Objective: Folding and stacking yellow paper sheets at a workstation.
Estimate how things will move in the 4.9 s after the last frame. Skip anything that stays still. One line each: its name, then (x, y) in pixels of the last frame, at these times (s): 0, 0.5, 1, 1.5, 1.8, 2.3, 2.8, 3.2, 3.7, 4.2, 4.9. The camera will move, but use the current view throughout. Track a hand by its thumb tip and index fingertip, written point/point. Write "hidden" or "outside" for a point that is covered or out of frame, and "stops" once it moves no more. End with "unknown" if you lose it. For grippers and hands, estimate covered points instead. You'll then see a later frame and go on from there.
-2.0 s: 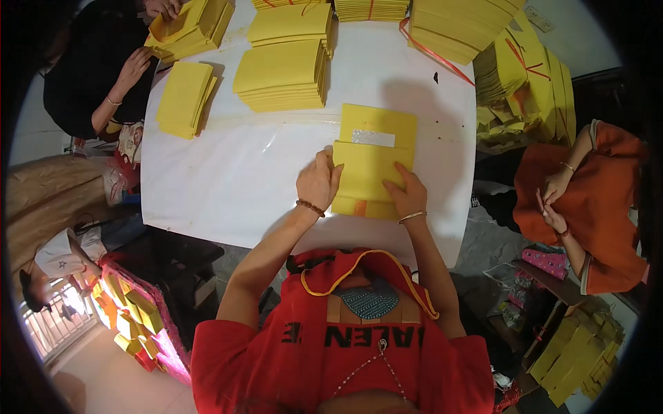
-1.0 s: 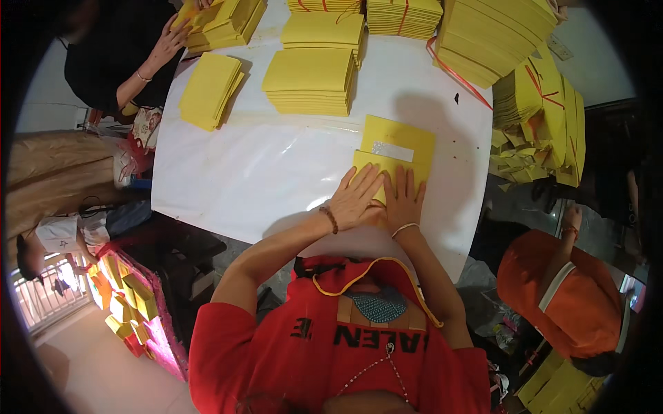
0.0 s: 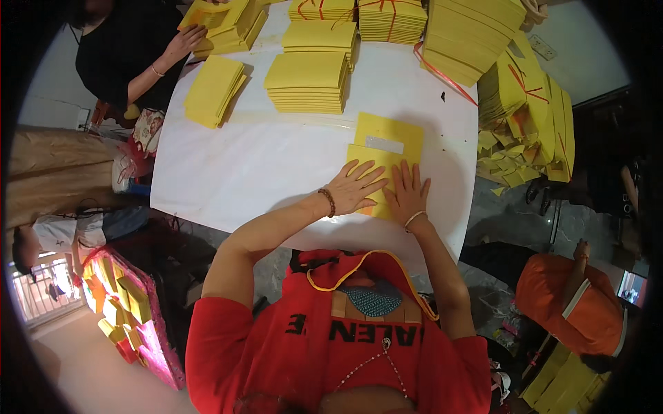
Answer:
left hand: (374, 204)/(386, 180) (385, 196)/(393, 180) (385, 188)/(388, 182) (314, 94)/(316, 69) (313, 91)/(317, 73) (310, 93)/(315, 77) (314, 99)/(318, 76) (313, 102)/(319, 74) (312, 102)/(322, 73) (320, 109)/(328, 78) (363, 173)/(375, 141)
right hand: (386, 191)/(396, 166) (400, 181)/(405, 159) (399, 190)/(393, 169) (397, 193)/(390, 178) (398, 197)/(388, 177) stops

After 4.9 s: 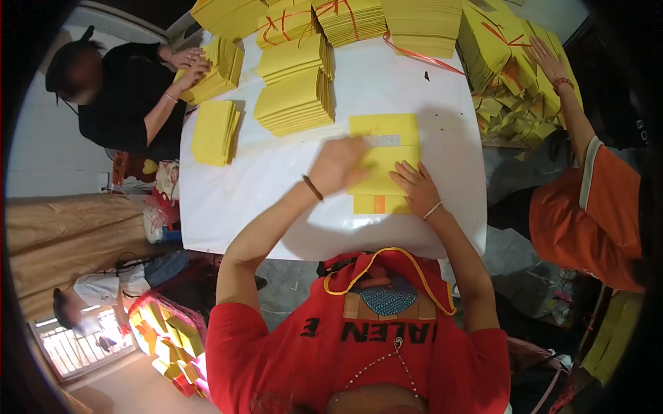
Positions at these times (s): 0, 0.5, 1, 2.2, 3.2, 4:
yellow paper bunch: (383, 171) (365, 173) (299, 154) (306, 154) (299, 153) (299, 153)
left hand: (366, 173)/(369, 139) (365, 180)/(371, 160) (307, 169)/(311, 149) (311, 171)/(301, 150) (375, 214)/(379, 194) (372, 197)/(371, 195)
right hand: (407, 191)/(393, 175) (409, 190)/(425, 158) (364, 184)/(357, 170) (314, 171)/(313, 144) (415, 188)/(412, 177) (416, 205)/(413, 189)

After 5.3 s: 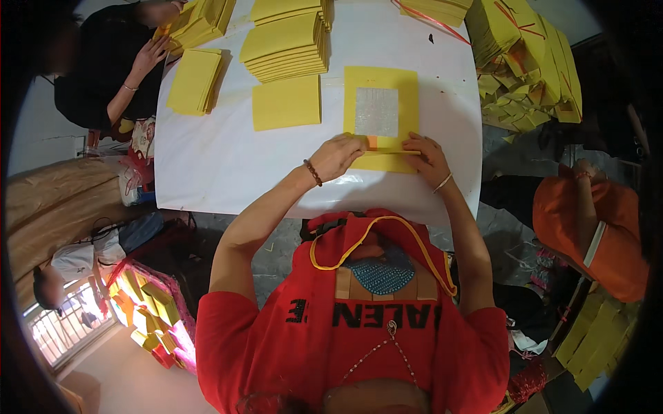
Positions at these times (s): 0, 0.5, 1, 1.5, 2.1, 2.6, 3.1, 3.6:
right hand: (409, 158)/(406, 149) (410, 156)/(406, 147) (408, 157)/(406, 145) (408, 158)/(406, 146) (420, 148)/(420, 136) (414, 156)/(428, 138) (406, 151)/(421, 128) (406, 146)/(417, 131)

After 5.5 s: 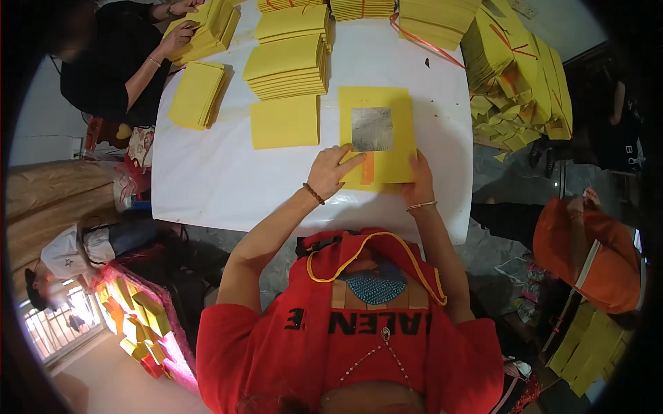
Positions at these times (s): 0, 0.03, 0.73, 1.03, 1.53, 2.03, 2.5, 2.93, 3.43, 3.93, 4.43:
yellow paper bunch: (377, 137) (378, 136) (369, 141) (367, 140) (389, 133) (379, 157) (383, 151) (381, 144) stops
left hand: (341, 173)/(363, 154) (342, 173)/(364, 155) (350, 137)/(337, 97) (358, 144)/(355, 118) (352, 151)/(358, 136) (348, 175)/(359, 165) (353, 160)/(353, 155) (351, 160)/(343, 147) (349, 161)/(338, 135) (346, 154)/(341, 135) (348, 152)/(344, 132)
right hand: (411, 154)/(407, 146) (407, 155)/(406, 146) (414, 168)/(408, 141) (395, 162)/(393, 141) (414, 140)/(412, 134) (424, 166)/(424, 154) (406, 166)/(404, 159) (406, 157)/(418, 138) (402, 160)/(405, 152) (398, 161)/(402, 154) (397, 158)/(402, 152)

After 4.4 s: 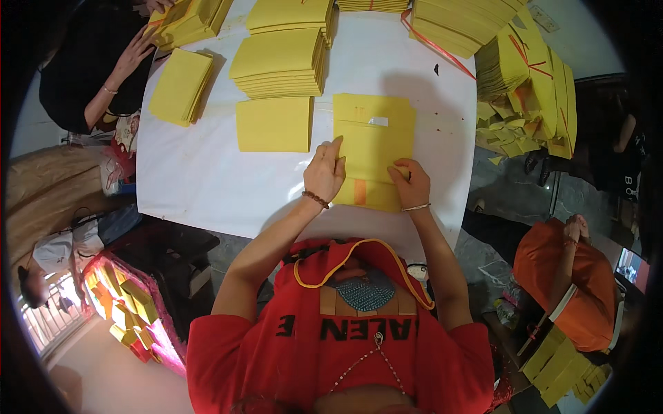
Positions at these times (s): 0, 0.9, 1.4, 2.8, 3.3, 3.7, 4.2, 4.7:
yellow paper bunch: (374, 153) (372, 156) (371, 154) (324, 146) (275, 127) (279, 127) (272, 127) (272, 127)
stack of yellow sheets with silver foil: (374, 113) (374, 113) (374, 113) (374, 113) (369, 153) stops
left hand: (341, 160)/(338, 139) (371, 203)/(379, 179) (356, 171)/(361, 145) (324, 163)/(336, 137) (272, 147)/(285, 121) (289, 151)/(289, 124) (332, 169)/(333, 147) (340, 168)/(337, 147)
right hand: (392, 170)/(398, 164) (364, 187)/(368, 164) (366, 185)/(369, 158) (419, 173)/(438, 159) (405, 174)/(417, 159) (393, 179)/(415, 163) (401, 182)/(415, 162) (397, 185)/(407, 169)

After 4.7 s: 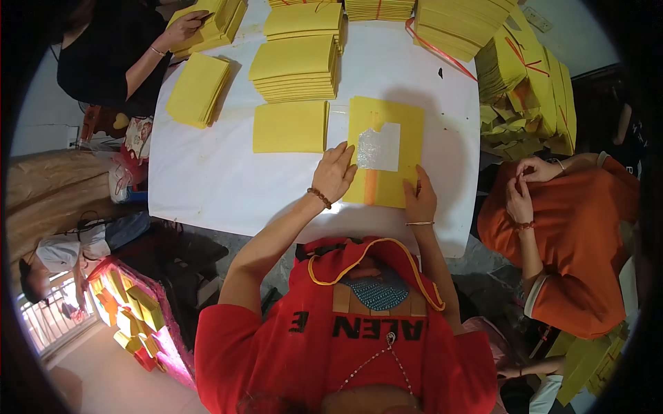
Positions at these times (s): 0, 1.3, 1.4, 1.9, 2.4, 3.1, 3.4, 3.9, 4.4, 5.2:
stack of yellow sheets with silver foil: (383, 153) (391, 201) stops
left hand: (353, 168)/(350, 147) (369, 194)/(372, 179) (370, 191)/(371, 180) (371, 203)/(376, 183) (365, 175)/(364, 174) (366, 176)/(364, 175) (366, 177)/(364, 175) (339, 174)/(354, 143) (362, 183)/(370, 166) (365, 171)/(362, 162)
right hand: (408, 184)/(417, 168) (423, 171)/(420, 164) (426, 173)/(420, 168) (418, 178)/(417, 167) (420, 175)/(411, 171) (415, 180)/(414, 173) (408, 180)/(424, 161) (411, 176)/(412, 168) (410, 187)/(420, 164) (413, 168)/(414, 171)

